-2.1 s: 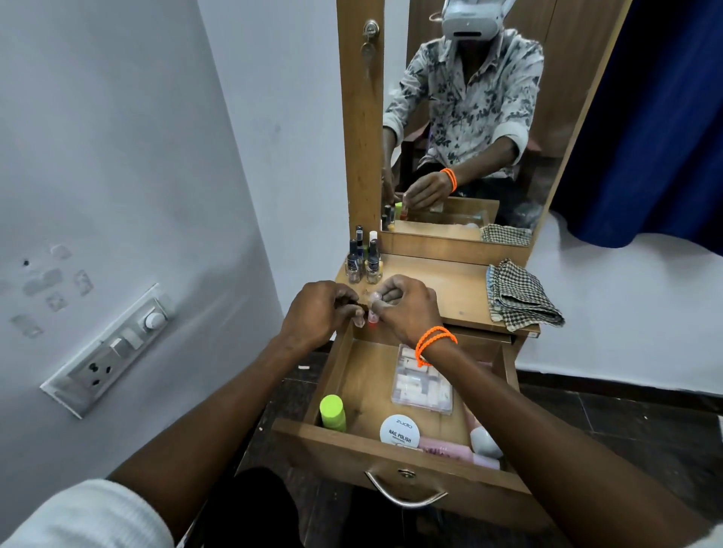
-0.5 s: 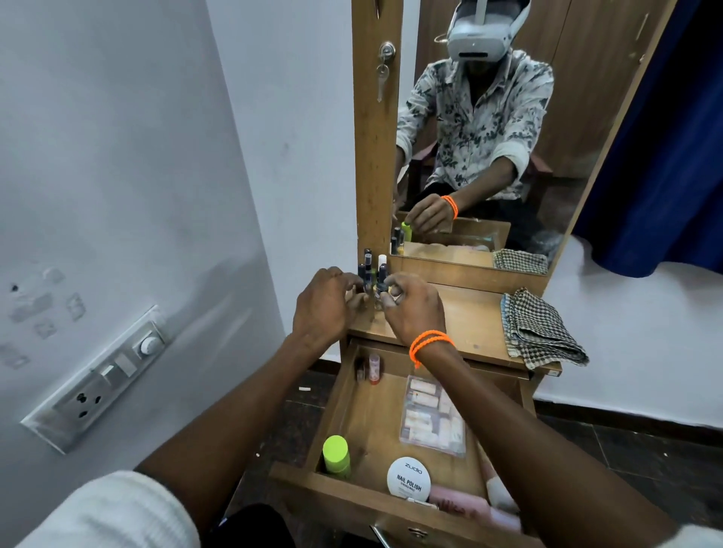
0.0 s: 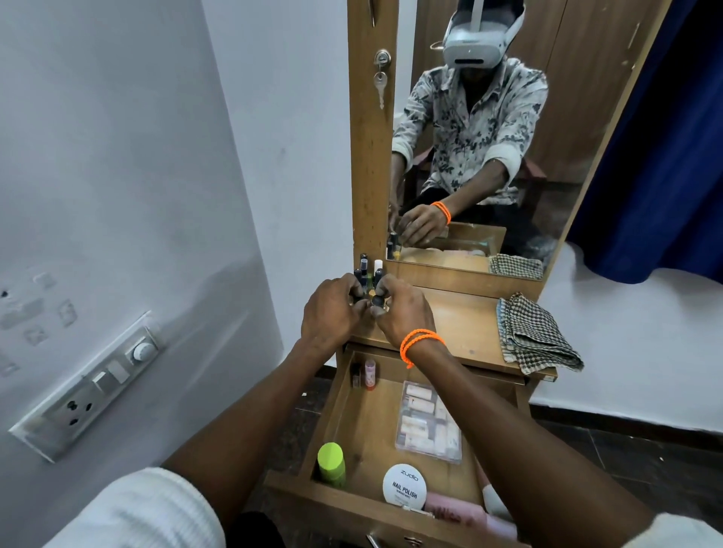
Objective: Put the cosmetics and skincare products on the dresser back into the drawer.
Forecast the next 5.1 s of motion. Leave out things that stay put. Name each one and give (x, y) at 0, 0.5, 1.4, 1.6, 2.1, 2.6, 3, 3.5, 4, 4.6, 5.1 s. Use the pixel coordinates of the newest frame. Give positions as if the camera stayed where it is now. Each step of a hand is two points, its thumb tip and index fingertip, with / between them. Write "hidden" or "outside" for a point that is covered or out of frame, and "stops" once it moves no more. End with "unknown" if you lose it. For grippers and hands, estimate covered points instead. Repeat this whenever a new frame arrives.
dark glitter nail polish bottle: (358, 299) (358, 337) (355, 381) stops
silver glitter nail polish bottle: (378, 301) (377, 343) (375, 381) stops
square grey nail polish bottle: (360, 278) (360, 278) (360, 278) (360, 278) (360, 278) (360, 278) (360, 285) (360, 317) (356, 389) (353, 401) (354, 400)
square yellow nail polish bottle: (377, 281) (377, 281) (377, 281) (377, 281) (377, 281) (377, 281) (378, 287) (379, 315) (380, 393) (374, 404) (375, 402)
left hand: (366, 303)/(359, 298) (368, 326)/(356, 311) (363, 383)/(361, 368) (363, 382)/(362, 368) (356, 352)/(353, 348) (370, 289)/(360, 260) (365, 291)/(359, 277) (365, 301)/(362, 287) (358, 373)/(365, 366) (356, 395)/(363, 386) (359, 341)/(356, 335)
right hand: (374, 310)/(380, 299) (372, 335)/(384, 324) (373, 389)/(375, 376) (372, 390)/(376, 375) (369, 382)/(377, 365) (380, 293)/(385, 267) (375, 288)/(381, 282) (376, 298)/(386, 285) (379, 369)/(384, 356) (373, 393)/(375, 379) (380, 347)/(384, 342)

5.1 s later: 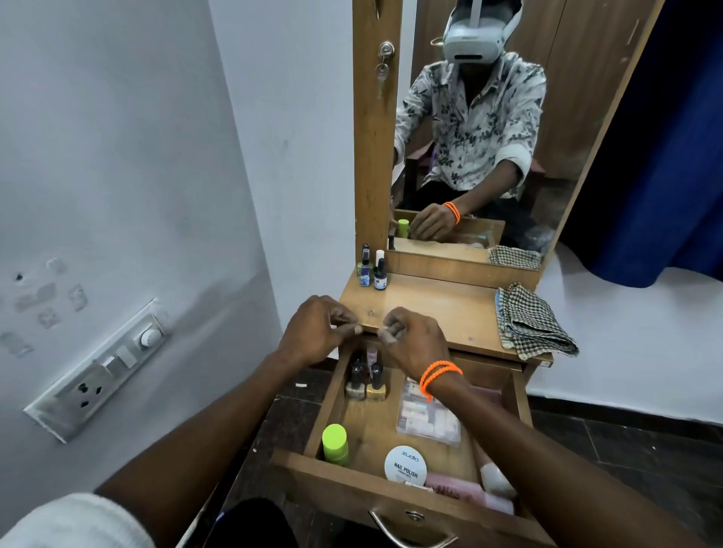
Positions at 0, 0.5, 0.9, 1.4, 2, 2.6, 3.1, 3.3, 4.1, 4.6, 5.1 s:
blue nail polish bottle: (365, 276) (369, 271) (371, 270) (367, 305) (358, 389) (354, 409) stops
dark nail polish bottle with white label: (381, 278) (380, 277) (381, 278) (383, 307) (378, 385) (373, 409) stops
green nail polish bottle: (364, 261) (364, 261) (364, 261) (364, 261) (364, 261) (364, 261) (364, 261) (364, 261) (364, 261) (368, 264) (361, 299)
dark nail polish bottle with white cap: (380, 259) (380, 259) (380, 259) (380, 259) (380, 259) (380, 259) (380, 259) (380, 259) (380, 259) (383, 266) (384, 299)
left hand: (362, 327)/(358, 322) (369, 263)/(375, 248) (368, 263)/(372, 262) (367, 286)/(364, 276) (362, 370)/(359, 364) (359, 401)/(359, 390) (364, 403)/(362, 391) (366, 392)/(360, 378) (365, 261)/(373, 237) (364, 261)/(374, 261) (348, 285)/(358, 282)
right hand: (381, 333)/(385, 329) (387, 262)/(381, 252) (388, 275)/(385, 265) (384, 296)/(388, 284) (381, 374)/(382, 360) (375, 402)/(372, 390) (379, 410)/(375, 397) (374, 407)/(379, 392) (379, 272)/(377, 252) (386, 268)/(378, 261) (386, 294)/(383, 283)

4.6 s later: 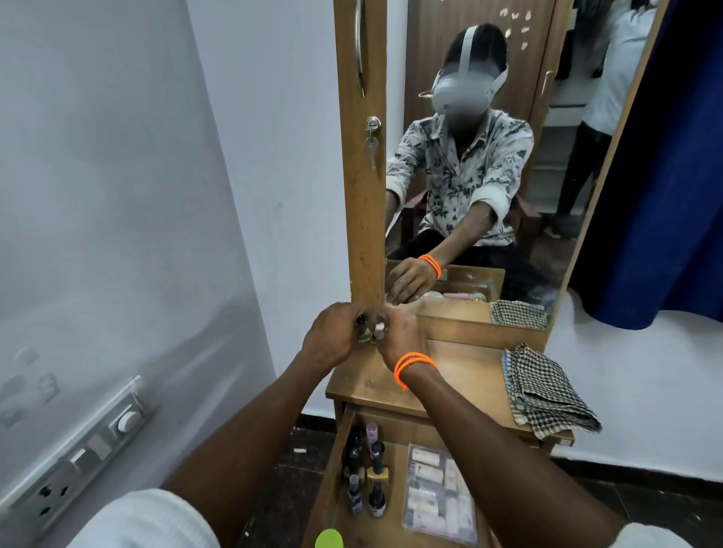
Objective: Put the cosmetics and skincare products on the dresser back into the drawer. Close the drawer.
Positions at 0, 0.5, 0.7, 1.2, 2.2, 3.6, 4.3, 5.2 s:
green nail polish bottle: (364, 330) (356, 372) (352, 406) (351, 515) (350, 532) (353, 540) (353, 540) hidden
dark nail polish bottle with white cap: (380, 332) (382, 369) (378, 402) (377, 503) (368, 520) (372, 538) (372, 538) hidden
wooden drawer with metal handle: (418, 492) (418, 492) (418, 492) (418, 492) (418, 492) (418, 512) (423, 465) (426, 435)
left hand: (360, 326)/(370, 325) (342, 357)/(353, 353) (336, 387)/(353, 383) (345, 494)/(358, 488) (332, 509)/(357, 505) outside outside (421, 456)/(423, 457)
right hand: (383, 333)/(374, 328) (383, 366)/(380, 353) (381, 396)/(379, 381) (381, 503)/(371, 484) (376, 521)/(362, 503) outside outside (443, 492)/(440, 478)

